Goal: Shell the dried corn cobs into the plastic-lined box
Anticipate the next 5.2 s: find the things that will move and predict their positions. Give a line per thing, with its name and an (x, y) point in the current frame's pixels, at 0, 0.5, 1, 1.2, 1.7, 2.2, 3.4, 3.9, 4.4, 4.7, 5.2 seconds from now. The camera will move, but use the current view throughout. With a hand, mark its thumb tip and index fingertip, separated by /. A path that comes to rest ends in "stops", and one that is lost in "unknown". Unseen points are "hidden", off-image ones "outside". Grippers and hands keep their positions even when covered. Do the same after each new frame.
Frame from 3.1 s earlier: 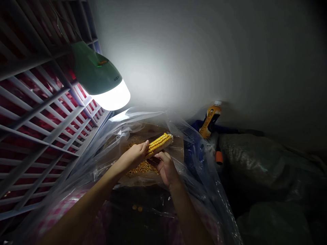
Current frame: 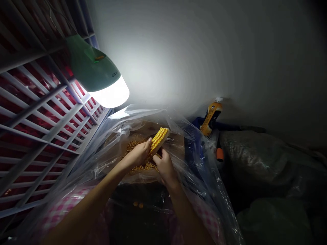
dried yellow corn cob: (156, 144) (154, 143) (154, 143) (154, 144) (163, 148) (158, 146) (155, 144) stops
left hand: (153, 139)/(153, 151) (152, 137)/(152, 151) (153, 138)/(152, 150) (152, 137)/(153, 150) (160, 144)/(160, 155) (156, 141)/(154, 153) (152, 140)/(145, 152) (152, 139)/(146, 152) stops
right hand: (152, 156)/(151, 146) (153, 155)/(151, 145) (151, 155)/(150, 146) (150, 157)/(150, 145) (176, 143)/(178, 135) (175, 145)/(171, 136) (168, 146)/(165, 139) (167, 147)/(165, 141) (167, 147)/(165, 141) (166, 148)/(163, 141) (163, 147)/(162, 141)

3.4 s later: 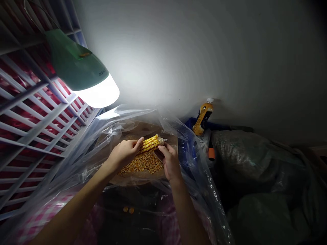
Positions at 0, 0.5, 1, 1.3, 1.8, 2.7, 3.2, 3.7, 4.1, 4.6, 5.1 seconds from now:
right hand: (159, 147)/(156, 140) (158, 147)/(157, 141) (158, 148)/(156, 142) (157, 149)/(154, 141) (154, 148)/(154, 142) (153, 149)/(152, 141) (151, 149)/(151, 142) (151, 149)/(151, 142) (150, 150)/(150, 141) (148, 151)/(151, 142) (148, 152)/(151, 140)

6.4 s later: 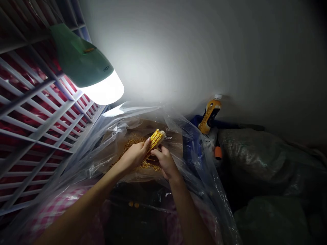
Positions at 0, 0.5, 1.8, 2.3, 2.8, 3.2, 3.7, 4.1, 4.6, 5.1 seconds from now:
dried yellow corn cob: (153, 144) (151, 142) (145, 144) (138, 141) (139, 146) (136, 142) (136, 143) (137, 144) (134, 143) (129, 141)
left hand: (151, 140)/(151, 153) (149, 137)/(150, 150) (140, 133)/(150, 141) (140, 131)/(141, 133) (139, 130)/(140, 133) (136, 129)/(137, 133) (136, 127)/(138, 132) (139, 128)/(142, 132) (134, 126)/(141, 131) (120, 120)/(126, 121)
right hand: (151, 151)/(150, 145) (153, 149)/(150, 144) (150, 144)/(149, 143) (140, 149)/(141, 147) (155, 142)/(142, 147) (140, 152)/(139, 152) (142, 148)/(139, 149) (143, 147)/(143, 145) (134, 160)/(134, 147) (138, 155)/(136, 162)

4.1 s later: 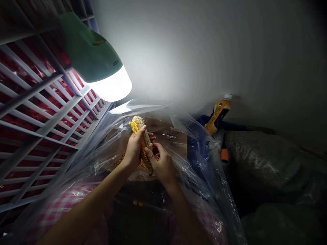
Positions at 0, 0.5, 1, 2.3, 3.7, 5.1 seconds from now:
dried yellow corn cob: (144, 143) (141, 142) (136, 140) (142, 145) (146, 153) (151, 163)
left hand: (146, 127)/(149, 131) (141, 124)/(148, 130) (129, 117)/(133, 119) (143, 127)/(138, 128) (145, 130)/(145, 134) (144, 132)/(156, 141)
right hand: (150, 146)/(149, 144) (141, 159)/(141, 146) (146, 154)/(142, 162) (146, 149)/(144, 150) (150, 150)/(142, 158) (166, 140)/(151, 154)

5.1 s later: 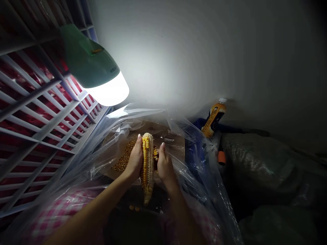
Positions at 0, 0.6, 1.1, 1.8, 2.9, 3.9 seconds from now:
dried yellow corn cob: (148, 167) (152, 173) (161, 163) (159, 164) (157, 159) (159, 161)
left hand: (142, 136)/(153, 144) (152, 142)/(158, 147) (159, 149)/(165, 162) (158, 148)/(166, 161) (155, 143)/(160, 163) (156, 150)/(161, 160)
right hand: (163, 143)/(149, 158) (157, 142)/(155, 147) (183, 137)/(169, 142) (180, 139)/(168, 147) (183, 137)/(165, 143) (180, 141)/(168, 147)

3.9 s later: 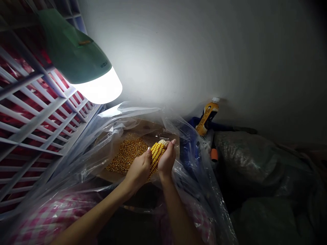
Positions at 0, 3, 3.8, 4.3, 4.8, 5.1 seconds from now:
dried yellow corn cob: (154, 161) (144, 169) (140, 161) (138, 169) (138, 158) (138, 157)
left hand: (150, 149)/(156, 160) (157, 155)/(153, 148) (145, 138)/(144, 136) (136, 134)/(142, 135) (133, 130)/(136, 131) (134, 130)/(137, 131)

